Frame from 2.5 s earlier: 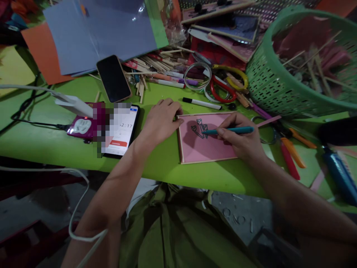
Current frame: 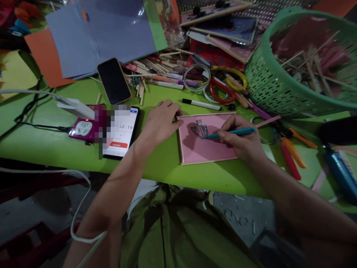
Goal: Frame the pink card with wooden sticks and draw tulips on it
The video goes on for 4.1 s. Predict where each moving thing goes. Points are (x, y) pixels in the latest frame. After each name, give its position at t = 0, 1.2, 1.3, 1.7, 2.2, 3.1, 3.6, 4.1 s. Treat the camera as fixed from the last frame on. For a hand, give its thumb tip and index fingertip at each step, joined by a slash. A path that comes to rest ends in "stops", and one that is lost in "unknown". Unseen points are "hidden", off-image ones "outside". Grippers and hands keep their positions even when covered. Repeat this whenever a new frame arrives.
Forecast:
teal marker pen: (229, 133) (224, 131) (223, 131) (222, 130) (222, 130) (223, 130) (225, 130) (228, 130)
right hand: (214, 132)/(223, 134) (210, 130)/(219, 131) (209, 130)/(218, 130) (209, 128)/(217, 129) (209, 129)/(216, 130) (209, 128)/(218, 130) (210, 129)/(220, 130) (210, 128)/(223, 131)

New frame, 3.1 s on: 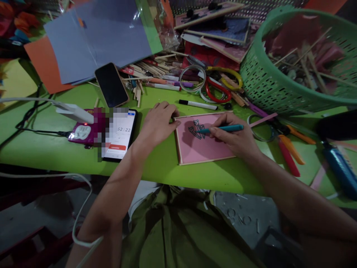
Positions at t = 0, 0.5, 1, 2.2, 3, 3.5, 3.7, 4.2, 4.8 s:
teal marker pen: (219, 130) (221, 129) (224, 130) (241, 118) (242, 118) (244, 118) (244, 119) (242, 122) (241, 122)
left hand: (176, 122)/(178, 118) (176, 122)/(177, 118) (176, 122)/(177, 118) (173, 121)/(173, 119) (172, 118)/(173, 120) (173, 113)/(174, 108) (173, 110)/(173, 104) (169, 113)/(172, 109) (171, 116)/(172, 118)
right hand: (206, 129)/(215, 130) (206, 129)/(217, 130) (207, 128)/(219, 131) (230, 113)/(236, 117) (231, 112)/(234, 118) (236, 110)/(236, 118) (236, 110)/(237, 118) (232, 115)/(232, 122) (234, 113)/(232, 122)

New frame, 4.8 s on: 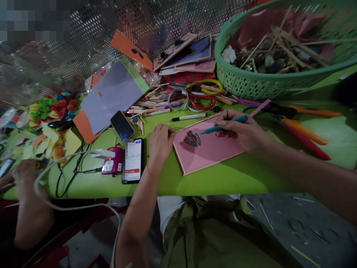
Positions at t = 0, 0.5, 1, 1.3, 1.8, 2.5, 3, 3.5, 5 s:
teal marker pen: (224, 125) (223, 126) (224, 126) (225, 126) (223, 133) (218, 141) (218, 141) (218, 141) (213, 141)
left hand: (171, 134)/(172, 135) (171, 133)/(172, 133) (177, 133)/(178, 127) (175, 132)/(178, 125) (175, 131)/(178, 125) (175, 133)/(180, 130) (174, 134)/(178, 134) (174, 134)/(179, 135) (171, 136)/(175, 135)
right hand: (213, 121)/(220, 126) (212, 122)/(219, 127) (213, 123)/(220, 126) (214, 125)/(218, 127) (209, 135)/(213, 135) (202, 147)/(213, 144) (203, 145)/(214, 142) (203, 146)/(214, 143) (199, 145)/(207, 144)

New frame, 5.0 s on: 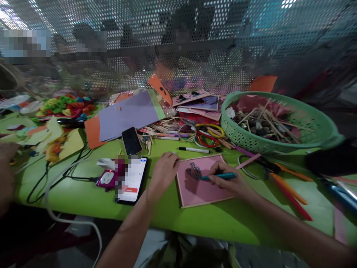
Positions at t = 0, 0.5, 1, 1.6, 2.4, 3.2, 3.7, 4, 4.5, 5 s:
teal marker pen: (218, 177) (221, 177) (221, 177) (221, 178) (210, 177) stops
right hand: (205, 177)/(211, 178) (208, 179)/(214, 178) (207, 178)/(216, 179) (208, 177)/(217, 179) (200, 181)/(207, 179) stops

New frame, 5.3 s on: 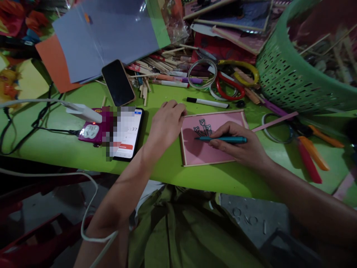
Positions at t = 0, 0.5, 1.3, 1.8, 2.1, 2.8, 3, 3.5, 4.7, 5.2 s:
teal marker pen: (221, 139) (222, 138) (223, 137) (223, 137) (223, 138) (222, 139) (223, 139) (228, 140) (235, 137) (237, 135)
right hand: (207, 143)/(212, 141) (208, 143)/(213, 140) (209, 141)/(214, 138) (209, 141)/(214, 138) (209, 141)/(213, 138) (208, 143)/(212, 141) (209, 143)/(213, 142) (213, 141)/(220, 143) (219, 136)/(228, 138) (221, 134)/(230, 137)

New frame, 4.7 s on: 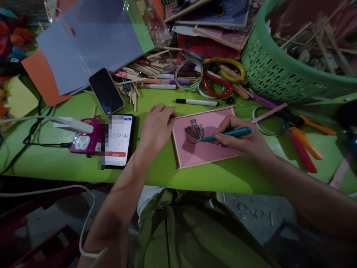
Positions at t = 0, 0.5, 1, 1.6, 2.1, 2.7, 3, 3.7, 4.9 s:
teal marker pen: (225, 136) (227, 134) (216, 134) (213, 136) (212, 135) (213, 135) (211, 136) (210, 139) (224, 137)
right hand: (210, 136)/(219, 137) (211, 134)/(221, 136) (202, 138)/(208, 135) (201, 141)/(206, 136) (199, 141)/(205, 137) (198, 141)/(204, 137) (198, 142)/(203, 138) (197, 146)/(202, 142) (207, 138)/(218, 140)

